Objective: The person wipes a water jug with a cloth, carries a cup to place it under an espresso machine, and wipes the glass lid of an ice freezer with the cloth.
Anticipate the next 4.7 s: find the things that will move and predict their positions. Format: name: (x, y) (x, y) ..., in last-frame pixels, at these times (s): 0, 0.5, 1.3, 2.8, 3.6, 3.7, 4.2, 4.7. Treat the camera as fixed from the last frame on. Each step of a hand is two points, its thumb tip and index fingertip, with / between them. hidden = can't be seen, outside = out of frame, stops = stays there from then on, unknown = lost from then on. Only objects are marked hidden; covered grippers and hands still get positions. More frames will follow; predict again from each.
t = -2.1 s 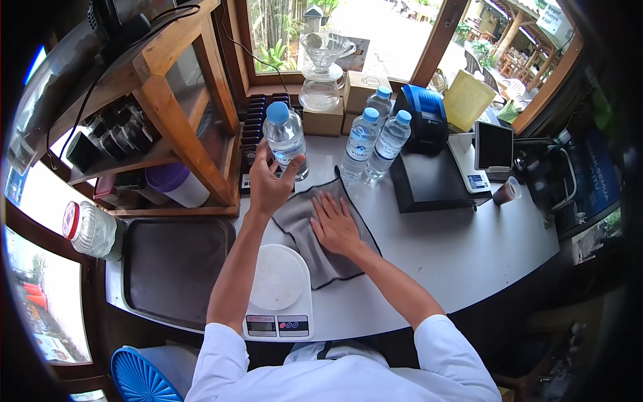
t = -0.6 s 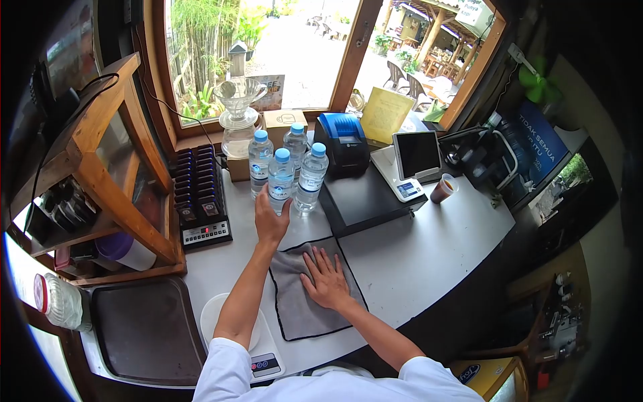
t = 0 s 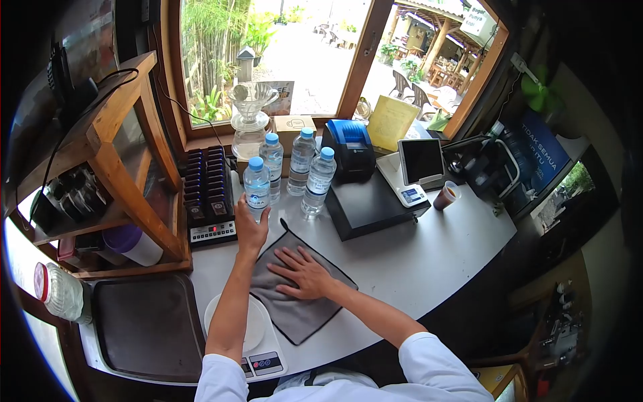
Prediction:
gray cloth with black trim: (299, 286) (316, 308) (311, 280) (322, 307) (325, 307) (324, 307) (321, 301) (317, 296)
small water bottle with blue cap: (257, 189) (279, 181) (289, 183) stops
small water bottle with blue cap: (318, 181) (318, 181) (312, 193) (316, 181) stops
left hand: (268, 208)/(244, 193) (287, 199)/(264, 184) (323, 209)/(298, 187) (310, 210)/(281, 195) (287, 193)/(262, 185) (270, 185)/(248, 179) (272, 179)/(260, 172) (276, 184)/(261, 178)
right hand: (281, 289)/(271, 264) (305, 305)/(303, 278) (300, 268)/(312, 241) (310, 300)/(313, 272) stops

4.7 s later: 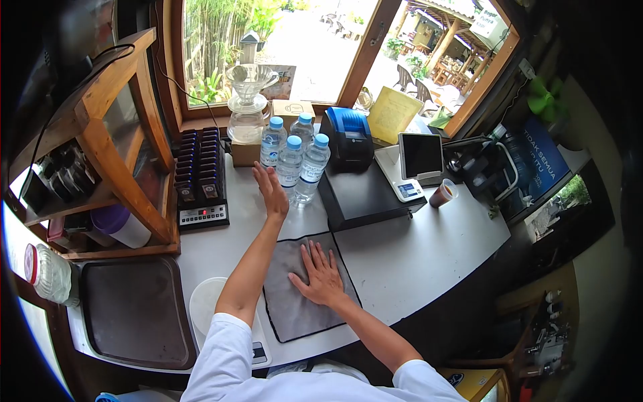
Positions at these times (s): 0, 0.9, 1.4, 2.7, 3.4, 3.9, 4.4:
gray cloth with black trim: (305, 286) (285, 289) (304, 299) (387, 294) (357, 262) (329, 322) (370, 297)
left hand: (270, 169)/(255, 162) (241, 317)/(245, 309) (305, 310)/(293, 295) (375, 282)/(361, 269) (338, 345)/(333, 342) (355, 309)/(327, 299) (388, 284)/(368, 267)
right hand: (292, 277)/(306, 245) (268, 295)/(269, 262) (284, 305)/(284, 275) (382, 290)/(376, 271) (348, 267)/(352, 243) (371, 311)/(365, 309) (435, 314)/(430, 313)

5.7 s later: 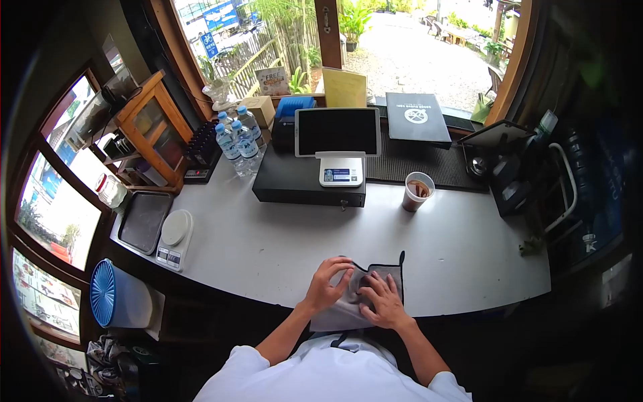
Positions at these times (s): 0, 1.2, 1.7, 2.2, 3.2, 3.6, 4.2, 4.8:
gray cloth with black trim: (362, 296) (400, 289) (455, 288) (480, 275) (483, 274) (467, 285) (423, 291) (333, 276)
left hand: (350, 272)/(352, 267) (328, 276)/(326, 271) (398, 286)/(394, 269) (425, 286)/(420, 267) (422, 282)/(417, 266) (459, 291)/(463, 278) (437, 309)/(439, 284) (349, 280)/(344, 256)
right hand: (362, 308)/(362, 290) (399, 287)/(413, 263) (454, 283)/(460, 259) (480, 263)/(486, 241) (488, 261)/(498, 244) (465, 283)/(473, 261) (453, 291)/(453, 281) outside

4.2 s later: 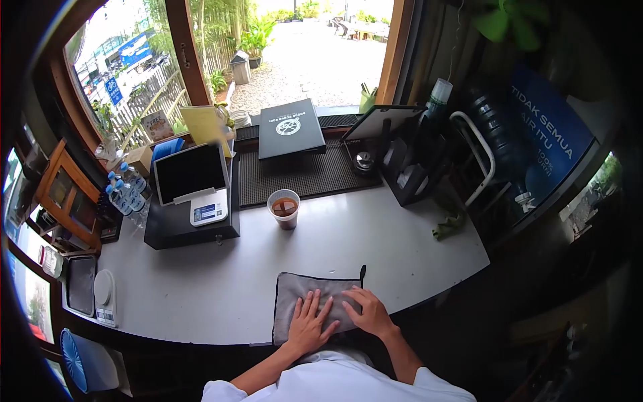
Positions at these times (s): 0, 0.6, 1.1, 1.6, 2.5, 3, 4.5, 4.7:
gray cloth with black trim: (316, 308) (227, 309) (180, 315) (180, 315) (210, 313) (277, 308) (382, 265) (371, 274)
left hand: (337, 324)/(331, 298) (238, 311)/(229, 288) unknown
right hand: (345, 304)/(343, 293) outside unknown

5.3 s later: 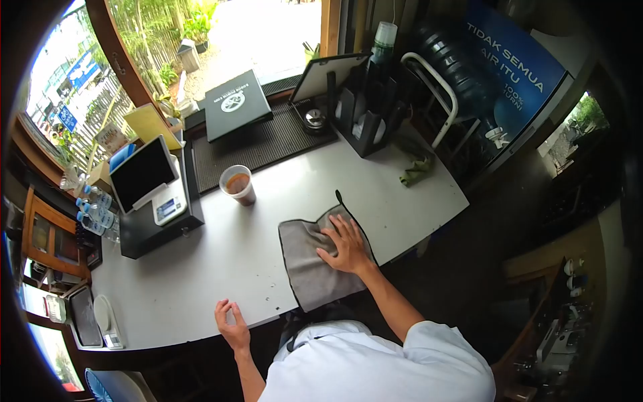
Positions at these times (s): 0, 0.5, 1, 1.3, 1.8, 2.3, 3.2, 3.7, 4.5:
gray cloth with black trim: (323, 257) (292, 275) (272, 286) (288, 265) (290, 278) (353, 248) (361, 245) (441, 188) (527, 100)
left hand: (234, 306)/(232, 305) (200, 306)/(198, 305) (204, 306)/(201, 305) (206, 305)/(203, 304) (293, 290)/(282, 274) (340, 262)/(325, 248) (341, 230)/(332, 219) (430, 169)/(427, 170) (474, 171)/(472, 164)
right hand: (321, 252)/(324, 228) (290, 271)/(294, 239) (269, 280)/(273, 251) (289, 254)/(302, 230) (291, 281)/(288, 254) (341, 242)/(337, 221) (364, 227)/(362, 214) (425, 190)/(424, 181) (534, 103)/(526, 94)

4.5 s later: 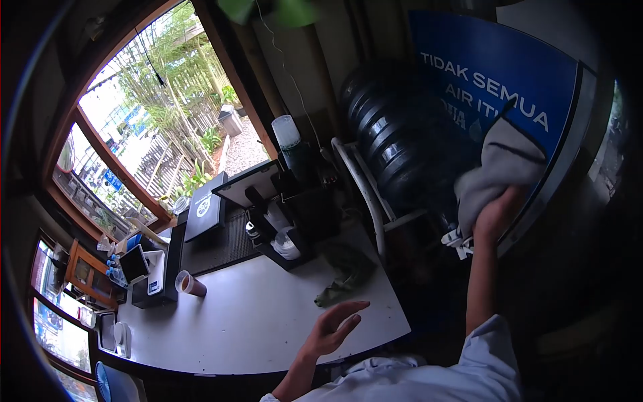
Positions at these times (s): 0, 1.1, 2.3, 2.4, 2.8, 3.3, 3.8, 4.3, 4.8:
gray cloth with black trim: (497, 173) (451, 148) (432, 155) (440, 149) (450, 144) (441, 150) (456, 136) (438, 158) (445, 139)
left hand: (358, 319)/(363, 307) (349, 322)/(348, 318) stops
right hand: (514, 175)/(504, 156) (450, 144)/(446, 130) (427, 160)/(422, 145) (439, 146)/(436, 134) (439, 140)/(436, 131) (437, 152)/(435, 139) (446, 139)/(444, 130) (434, 146)/(435, 134) (435, 133)/(434, 124)

